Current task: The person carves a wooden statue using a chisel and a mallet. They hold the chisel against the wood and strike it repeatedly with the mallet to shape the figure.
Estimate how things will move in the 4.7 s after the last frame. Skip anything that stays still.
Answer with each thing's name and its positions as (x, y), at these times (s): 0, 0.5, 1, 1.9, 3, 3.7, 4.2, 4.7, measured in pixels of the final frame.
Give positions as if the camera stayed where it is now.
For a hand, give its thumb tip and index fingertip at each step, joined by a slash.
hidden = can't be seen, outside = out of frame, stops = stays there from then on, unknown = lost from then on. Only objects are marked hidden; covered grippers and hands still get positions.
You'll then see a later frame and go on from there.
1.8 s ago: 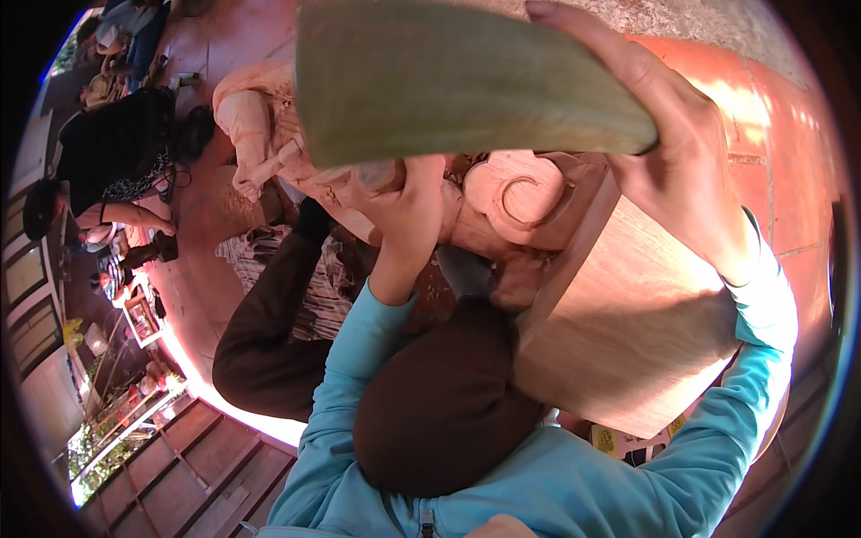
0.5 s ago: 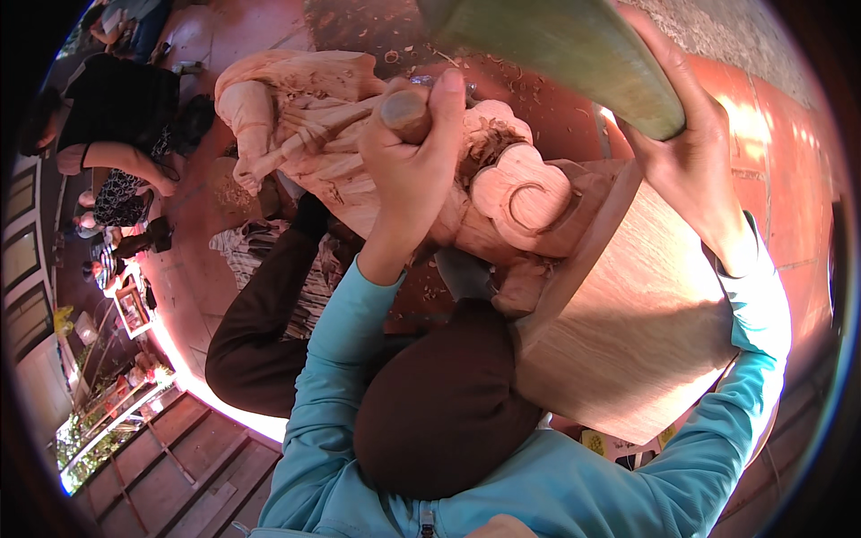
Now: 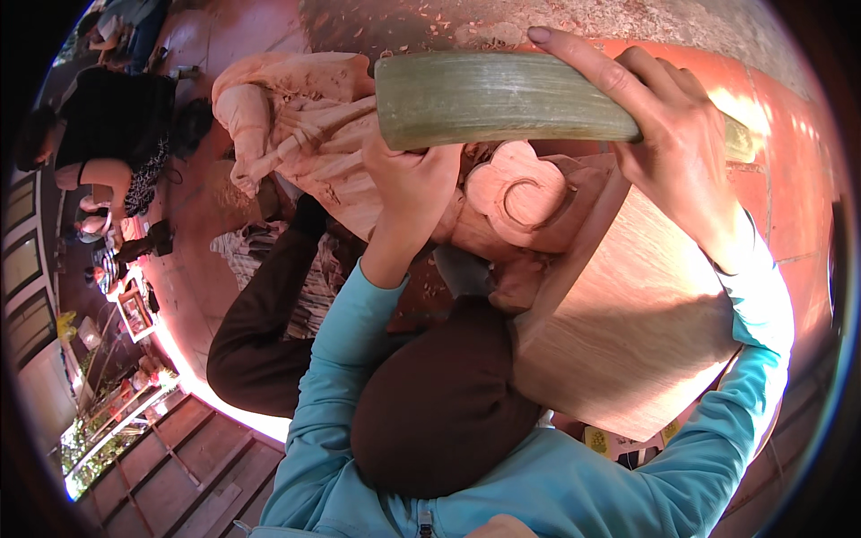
green club mallet: (531, 98) (524, 65) (527, 78) (591, 39) (578, 45) (550, 51) (537, 33) (396, 26)
wooden-handled chisel: (410, 132) (418, 148) (428, 162) (403, 130) (417, 137) (338, 147) (336, 143) (347, 140)
left hand: (453, 112)/(444, 107) (461, 124)/(449, 117) (469, 140)/(458, 122) (448, 91)/(440, 115) (454, 99)/(449, 119) (368, 101)/(381, 145) (365, 92)/(361, 137) (374, 96)/(372, 139)
right hand: (630, 111)/(561, 34) (619, 109)/(590, 15) (621, 115)/(569, 25) (594, 98)/outside (611, 102)/outside (600, 102)/(575, 24) (592, 83)/(551, 5) (534, 54)/outside

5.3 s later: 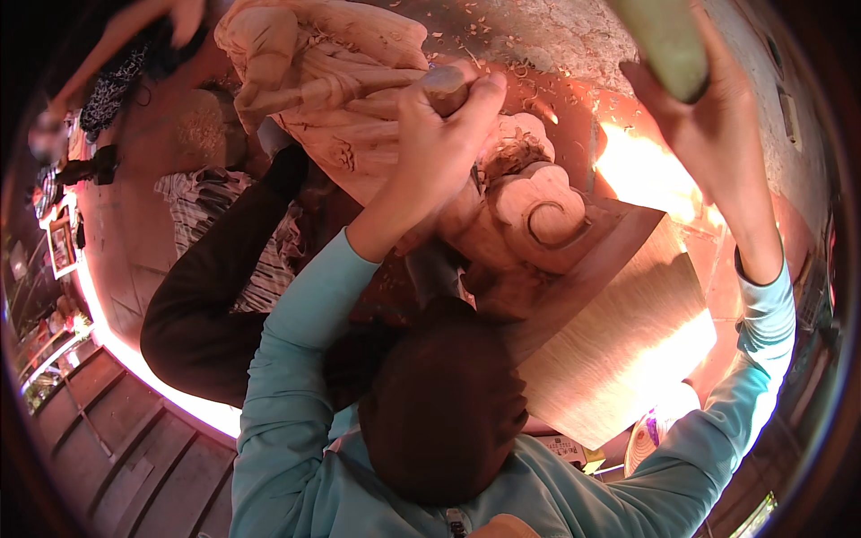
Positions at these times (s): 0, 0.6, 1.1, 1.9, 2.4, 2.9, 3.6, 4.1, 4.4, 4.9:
green club mallet: (666, 40) (692, 40) (601, 53) (661, 49) (576, 78) (656, 65) (607, 78) (646, 74) (675, 80) (708, 91)
wooden-handled chisel: (449, 97) (472, 100) (496, 84) (500, 91) (502, 107) (496, 88) (515, 121) (492, 102) (507, 103) (519, 130)
left hand: (498, 79)/(477, 115) (517, 93)/(496, 122) (537, 81)/(512, 113) (538, 90)/(520, 117) (551, 104)/(524, 128) (536, 75)/(512, 111) (554, 111)/(536, 125) (540, 83)/(517, 116) (552, 88)/(530, 118) (557, 107)/(527, 130)
right hand: (610, 66)/outside (649, 61)/outside (651, 103)/(631, 17) (664, 77)/(664, 13) (651, 124)/(618, 53) (643, 108)/(655, 54) (656, 128)/(646, 56) (634, 127)/(660, 66) (645, 127)/(664, 87) (657, 133)/(679, 93)

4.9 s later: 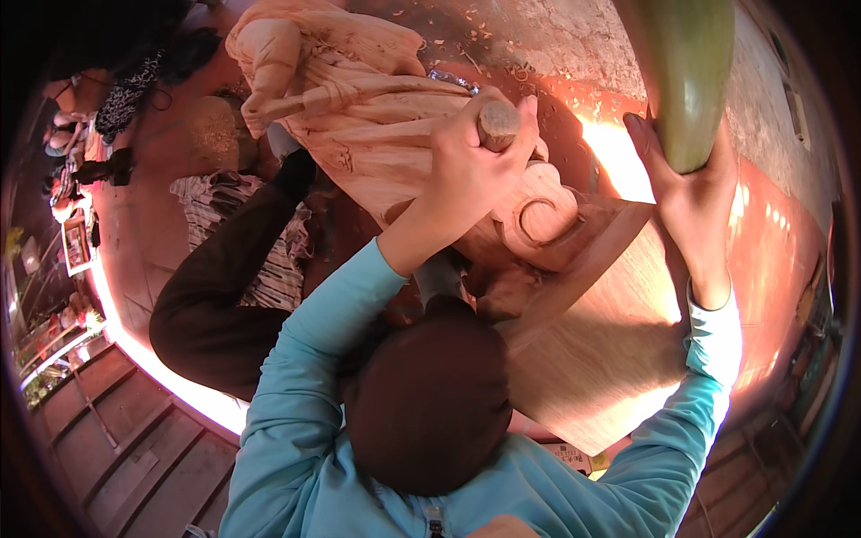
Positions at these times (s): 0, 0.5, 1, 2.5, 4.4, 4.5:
green club mallet: (683, 74) (621, 144) (624, 113) (618, 165) (606, 191) (595, 187)
wooden-handled chisel: (498, 129) (531, 156) (536, 145) (551, 175) hidden hidden
left hand: (534, 104)/(506, 128) (555, 155)/(531, 150) (553, 144)/(534, 144) (566, 179)/(559, 160) (575, 192)/(552, 170) (575, 195)/(553, 172)
right hand: (635, 123)/(653, 80) (678, 187)/(648, 109) (648, 155)/(632, 74) (629, 169)/(642, 106) (625, 168)/(624, 120) (625, 168)/(622, 120)

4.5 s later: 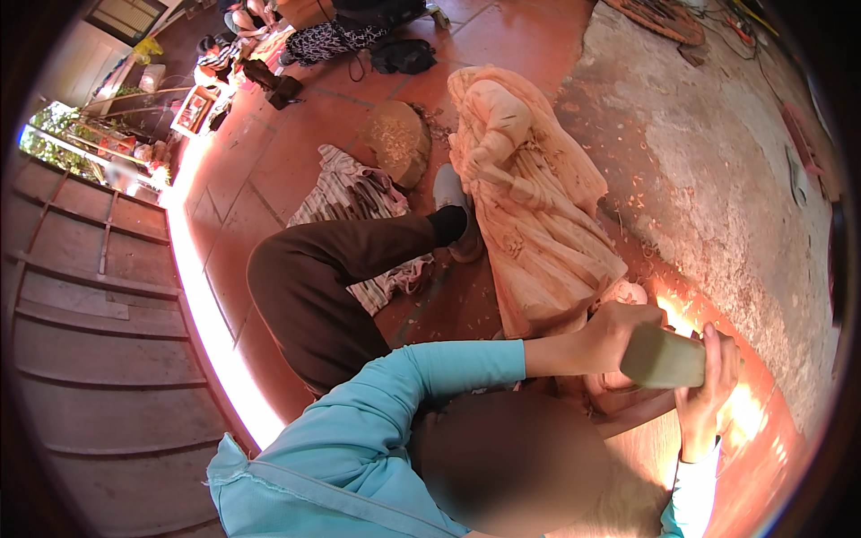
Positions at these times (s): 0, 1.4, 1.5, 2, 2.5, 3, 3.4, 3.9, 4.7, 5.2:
green club mallet: (670, 359) (677, 323) (672, 321) (689, 287) (674, 259) (710, 271) (689, 269) (732, 293) (693, 268) (743, 289)
wooden-handled chisel: hidden (582, 282) (589, 267) (593, 255) (594, 270) (614, 254) (629, 262) (639, 267) (629, 252) (629, 252)
left hand: (656, 359)/(652, 337) (622, 279)/(597, 292) (625, 271)/(601, 285) (631, 242)/(607, 257) (628, 243)/(600, 266) (647, 259)/(622, 270) (656, 272)/(638, 282) (660, 283)/(644, 295) (654, 262)/(632, 272) (650, 264)/(628, 273)
right hand: (692, 355)/(709, 321) (701, 351)/(724, 306) (700, 352)/(721, 306) (692, 335)/(715, 279) (702, 291)/(713, 221) (703, 301)/(715, 230) (715, 309)/(724, 240) (731, 318)/(738, 248) (710, 313)/(726, 244) (723, 281)/(744, 222)

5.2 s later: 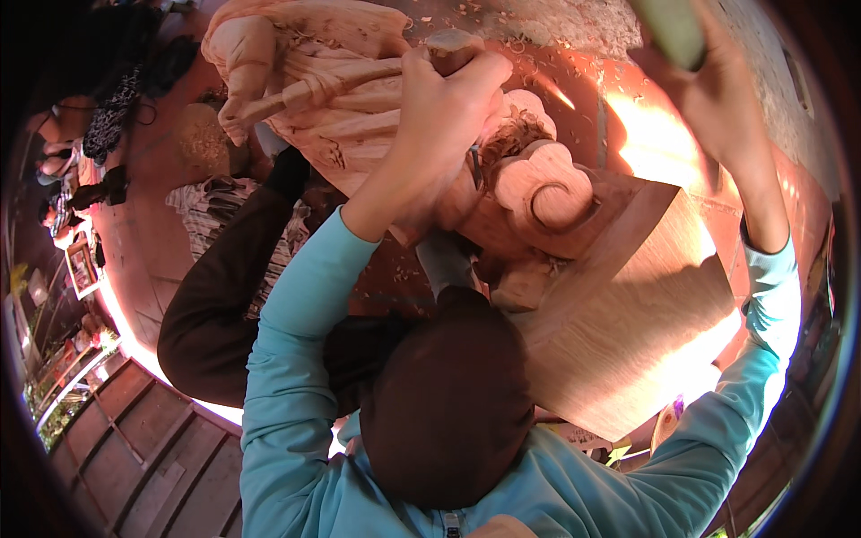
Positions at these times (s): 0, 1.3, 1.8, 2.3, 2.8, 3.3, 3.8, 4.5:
green club mallet: (670, 27) (644, 47) (581, 50) (740, 34) (681, 44) (694, 35) (641, 29) (703, 34)
wooden-handled chisel: (455, 65) (422, 91) (465, 76) (506, 84) (442, 87) (448, 72) (488, 75) (502, 78)
left hand: (500, 58)/(472, 90) (484, 69)/(448, 109) (522, 81)/(487, 107) (543, 97)/(519, 120) (497, 83)/(467, 120) (501, 75)/(486, 98) (520, 86)/(513, 107) (541, 93)/(523, 115)
right hand: (629, 26)/outside (632, 84)/outside (663, 80)/(648, 7) (701, 97)/(690, 32) (673, 107)/(681, 53) (669, 80)/(668, 38) (676, 81)/(662, 5) (686, 98)/(677, 23)

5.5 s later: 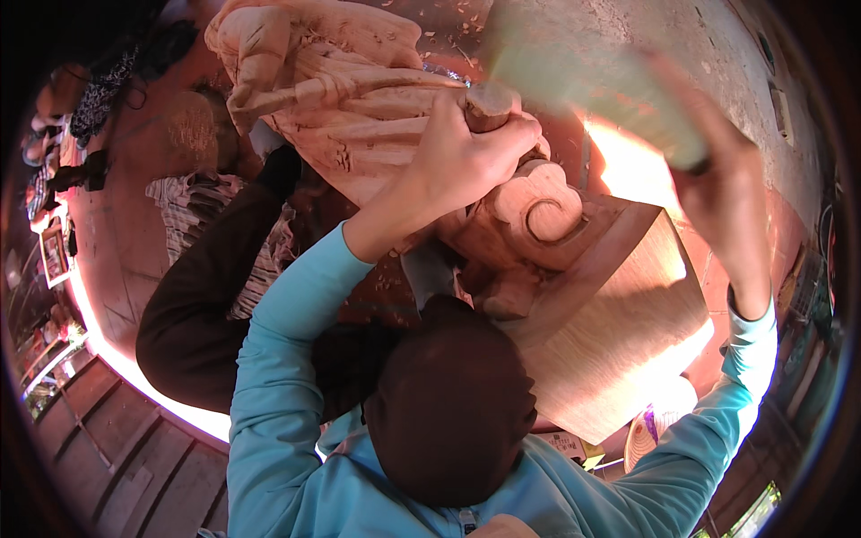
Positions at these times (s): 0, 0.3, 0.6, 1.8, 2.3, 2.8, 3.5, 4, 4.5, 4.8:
green club mallet: (605, 87) (730, 69) (738, 80) hidden (604, 195) (595, 217) (580, 231) (613, 201) (603, 231) (780, 285)
wooden-handled chisel: (490, 112) (494, 115) (503, 119) (477, 149) (492, 160) (428, 187) (430, 211) (436, 198) (395, 203) (424, 182)
left hand: (528, 119)/(505, 148) (533, 141)/(524, 151) (535, 139)/(528, 156) (513, 158)/(489, 175) (529, 175)/(517, 185) (495, 194)/(471, 219) (485, 194)/(463, 217) (488, 198)/(464, 217) (453, 197)/(431, 218) (485, 170)/(453, 200)
right hand: (667, 130)/(663, 70) (688, 135)/(682, 59) (687, 144)/(697, 78) (727, 227)/(807, 157) (697, 264)/(699, 183) (666, 287)/(659, 210) (673, 277)/(663, 194) (679, 294)/(719, 225) (664, 322)/(701, 256) (701, 300)/(803, 235)

